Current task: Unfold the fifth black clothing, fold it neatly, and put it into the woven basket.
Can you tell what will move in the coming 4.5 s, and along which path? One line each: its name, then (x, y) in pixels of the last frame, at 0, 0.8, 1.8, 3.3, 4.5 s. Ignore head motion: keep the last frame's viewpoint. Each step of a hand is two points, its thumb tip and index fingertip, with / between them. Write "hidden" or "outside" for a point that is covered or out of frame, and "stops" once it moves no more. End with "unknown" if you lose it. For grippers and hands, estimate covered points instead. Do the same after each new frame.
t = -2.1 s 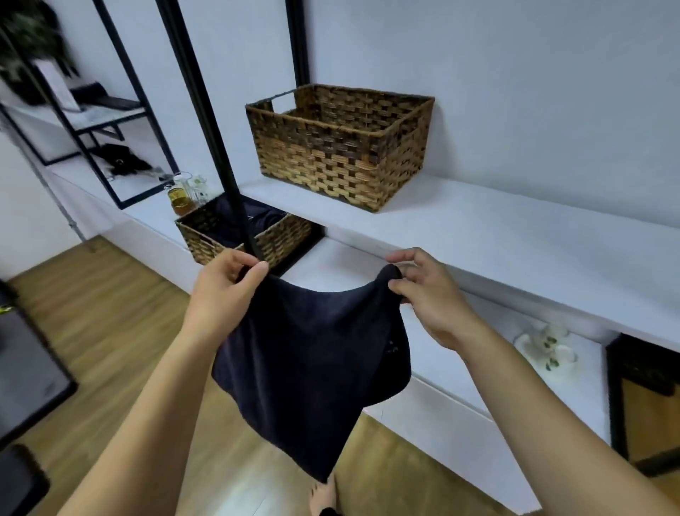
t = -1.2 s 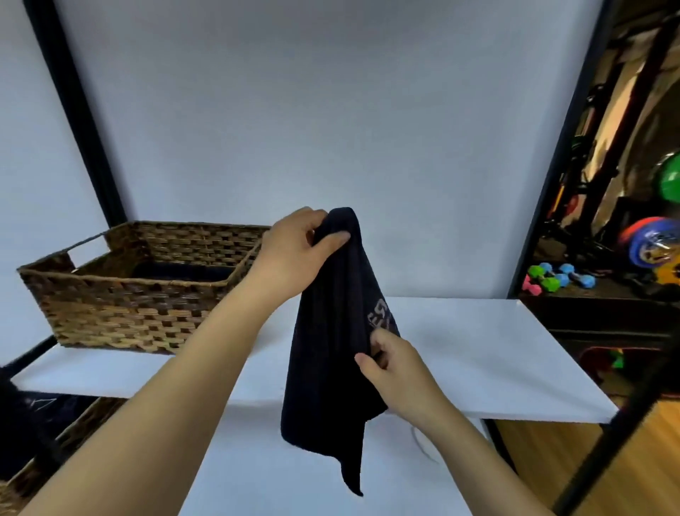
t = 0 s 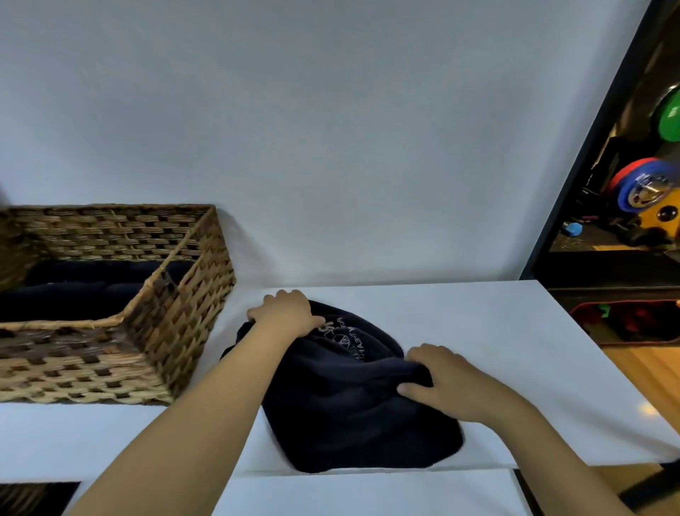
black towel with white logo: (351, 388) (343, 351) (350, 356) (351, 367) (263, 279)
left hand: (322, 317)/(293, 307) (366, 272)/(374, 279) (360, 274)/(372, 290) (381, 294)/(403, 281) (159, 91)/(170, 86)
right hand: (397, 385)/(406, 377) (379, 297)/(365, 293) (383, 304)/(378, 302) (391, 278)/(395, 299) (338, 285)/(353, 292)

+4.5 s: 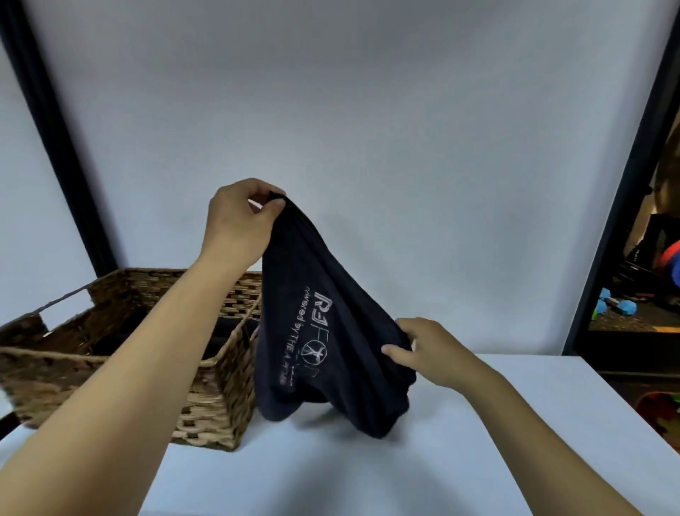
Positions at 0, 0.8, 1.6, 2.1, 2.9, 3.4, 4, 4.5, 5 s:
black towel with white logo: (327, 335) (342, 319) (330, 338) (328, 330) (394, 358) (402, 287) (408, 424) (370, 396) (361, 398)
left hand: (271, 198)/(279, 195) (241, 222)/(245, 220) (231, 219)/(232, 220) (220, 219)/(221, 220) (282, 233)/(282, 238) (303, 272)/(302, 271) (303, 447)/(315, 443) (322, 435)/(330, 426) (319, 432)/(326, 417)
right hand: (387, 345)/(400, 352) (457, 268)/(466, 278) (460, 286)/(487, 299) (472, 274)/(475, 264) (541, 222)/(544, 254) (565, 284)/(559, 307) (548, 484)/(554, 496) (340, 429)/(338, 421) (342, 432)/(329, 422)

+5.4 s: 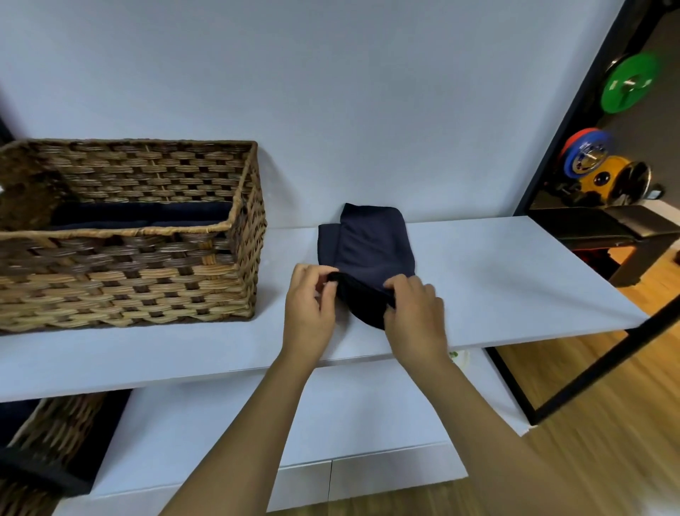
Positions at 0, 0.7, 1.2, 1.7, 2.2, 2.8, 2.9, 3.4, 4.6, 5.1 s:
black towel with white logo: (368, 262) (370, 269) (386, 274) (492, 311) (549, 428) (401, 189) (401, 123) (399, 255) (400, 287) (401, 284)
left hand: (329, 281)/(335, 273) (324, 278)/(328, 269) (341, 296)/(349, 289) (413, 233)/(414, 224) (449, 248)/(489, 249) (350, 29)/(355, 25) (343, 4)/outside (353, 320)/(368, 308) (384, 357)/(381, 337) (382, 324)/(372, 335)
right hand: (401, 307)/(393, 286) (427, 343)/(409, 327) (439, 335)/(457, 334) (579, 261)/(598, 272) (626, 243)/(625, 239) (489, 54)/(475, 54) (490, 23)/(480, 15) (456, 296)/(453, 290) (452, 345)/(441, 324) (445, 305)/(459, 325)

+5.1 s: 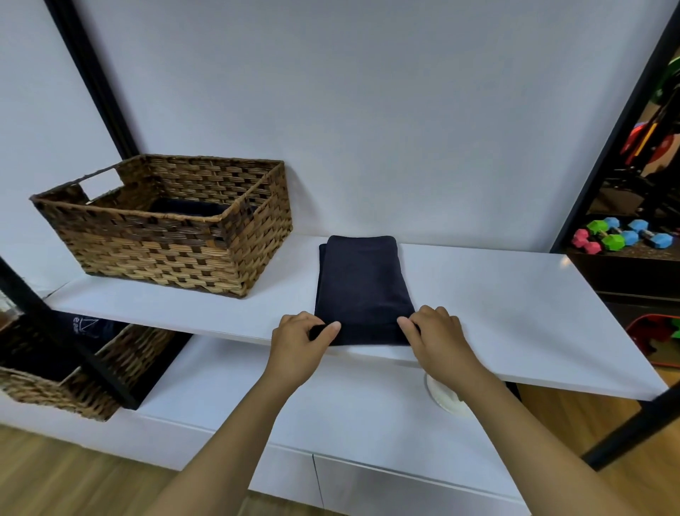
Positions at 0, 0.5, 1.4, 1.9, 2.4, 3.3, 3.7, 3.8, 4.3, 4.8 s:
black towel with white logo: (362, 291) (361, 288) (359, 289) (360, 293) (356, 290) (356, 292) (349, 287) (352, 286) (356, 289) (360, 287)
left hand: (334, 322)/(328, 331) (374, 345)/(377, 325) (340, 348)/(340, 323) (336, 301)/(325, 328) (354, 349)/(366, 331) (332, 293)/(324, 319) (356, 330)/(357, 310) (354, 328)/(354, 306) (350, 300)/(347, 311) (351, 280)/(347, 287)
right hand: (402, 319)/(415, 343) (395, 315)/(419, 321) (399, 342)/(392, 313) (402, 312)/(415, 336) (395, 309)/(390, 308) (392, 303)/(410, 328) (391, 300)/(387, 299) (386, 307)/(375, 302) (371, 300)/(376, 314) (376, 298)/(382, 309)

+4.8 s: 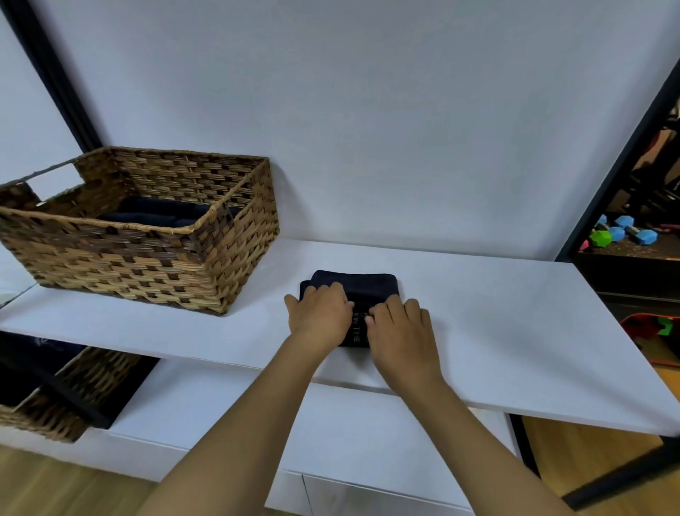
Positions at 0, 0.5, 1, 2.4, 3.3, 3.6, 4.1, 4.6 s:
black towel with white logo: (356, 304) (358, 321) (361, 319) (370, 320) (395, 328) (394, 367) (254, 387) (29, 242)
left hand: (346, 295)/(341, 303) (352, 338)/(349, 325) (357, 329)/(353, 323) (363, 320)/(353, 311) (391, 357)/(372, 354) (370, 406)/(391, 392) (224, 412)/(249, 353) (3, 278)/outside
right hand: (374, 318)/(381, 330) (377, 303)/(394, 328) (377, 325)/(386, 330) (385, 287)/(396, 312) (396, 342)/(386, 359) (366, 379)/(368, 379) (228, 430)/(228, 395) (54, 276)/(74, 231)

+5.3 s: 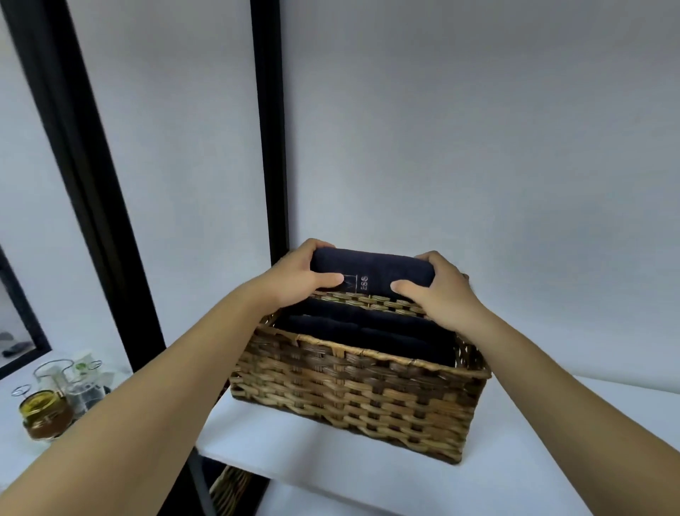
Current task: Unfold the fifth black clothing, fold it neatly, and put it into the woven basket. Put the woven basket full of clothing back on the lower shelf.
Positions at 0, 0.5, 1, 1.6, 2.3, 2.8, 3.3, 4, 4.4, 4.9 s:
black towel with white logo: (372, 272) (360, 294) (359, 307) (356, 311) (357, 308) (356, 306) (350, 308) (358, 338) (398, 427) outside
brown woven basket: (359, 362) (359, 362) (359, 362) (359, 362) (359, 362) (359, 362) (349, 343) (348, 387) outside outside
left hand: (340, 274)/(335, 252) (337, 297)/(338, 297) (339, 304)/(335, 299) (337, 318)/(341, 295) (346, 309)/(353, 293) (346, 297)/(348, 285) (312, 275)/(289, 250) (262, 318)/(266, 301) (230, 438)/(280, 364) outside/(221, 490)
right hand: (392, 279)/(406, 268) (375, 296)/(388, 295) (372, 315)/(392, 313) (372, 328)/(388, 306) (367, 325)/(371, 302) (365, 310)/(374, 286) (422, 308)/(444, 275) (519, 391)/(500, 393) outside outside

